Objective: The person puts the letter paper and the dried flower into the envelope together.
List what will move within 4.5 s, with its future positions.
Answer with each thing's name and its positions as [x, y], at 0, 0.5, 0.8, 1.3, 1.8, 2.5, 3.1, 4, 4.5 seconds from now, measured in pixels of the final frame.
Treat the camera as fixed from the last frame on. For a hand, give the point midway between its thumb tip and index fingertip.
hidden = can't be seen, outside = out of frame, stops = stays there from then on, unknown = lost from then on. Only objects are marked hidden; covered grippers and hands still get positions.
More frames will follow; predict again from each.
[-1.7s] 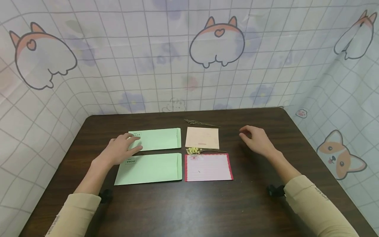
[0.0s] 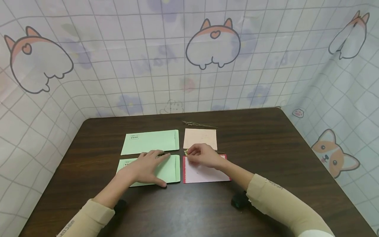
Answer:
right hand: [187, 155] [180, 158] [178, 160] [176, 161] [176, 161] [195, 158] [218, 155] [222, 157] [222, 153]

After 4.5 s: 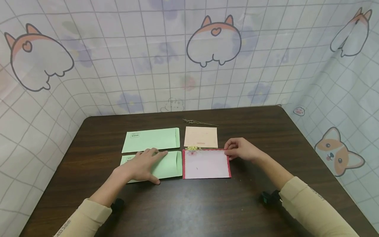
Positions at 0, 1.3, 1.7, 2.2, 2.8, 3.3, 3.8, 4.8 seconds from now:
pink letter paper with red border: [207, 164] [197, 164] [191, 164] [183, 164] [179, 164] [180, 164] [182, 164] hidden
right hand: [223, 151] [213, 150] [207, 150] [201, 150] [193, 152] [188, 152] [186, 151] [182, 155]

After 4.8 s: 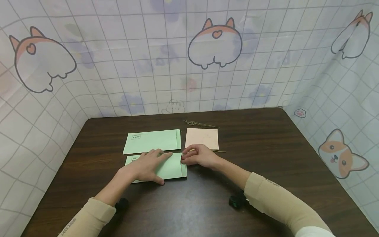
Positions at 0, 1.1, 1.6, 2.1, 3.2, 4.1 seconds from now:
right hand: [183, 156] [206, 156] [218, 151] [224, 147] [225, 150] [223, 151]

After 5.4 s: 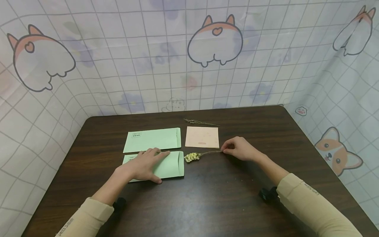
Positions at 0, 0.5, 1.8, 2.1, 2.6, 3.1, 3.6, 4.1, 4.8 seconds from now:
yellow dried flower: [198, 156] [196, 155] [183, 156] [183, 156] [182, 157] [181, 157] [181, 158] hidden hidden
right hand: [221, 150] [219, 150] [198, 153] [194, 154] [191, 154] [187, 154] [183, 156] [182, 158] [180, 158]

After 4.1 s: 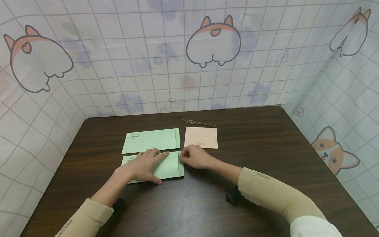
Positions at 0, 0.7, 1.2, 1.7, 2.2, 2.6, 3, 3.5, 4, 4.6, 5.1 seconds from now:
left hand: [167, 165] [167, 165] [167, 165] [166, 150] [160, 142] [161, 141] [162, 139] [163, 139] [164, 139] [160, 140] [160, 140]
right hand: [180, 158] [179, 159] [179, 159] [184, 152] [182, 140] [181, 136] [179, 136] [177, 137] [177, 136] [177, 137] [182, 138]

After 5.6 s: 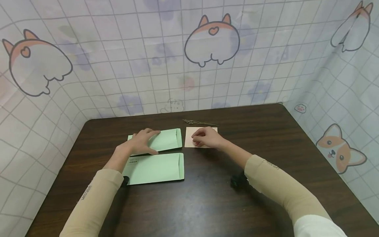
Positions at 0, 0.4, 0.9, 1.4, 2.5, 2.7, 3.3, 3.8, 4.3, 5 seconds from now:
peach letter paper: [201, 137] [201, 137] [201, 137] [201, 137] [201, 137] [200, 137] [201, 131] [198, 131] [195, 136] [190, 136]
right hand: [193, 137] [202, 135] [212, 130] [215, 130] [214, 128] [213, 128] [214, 123] [212, 122] [208, 126] [203, 126]

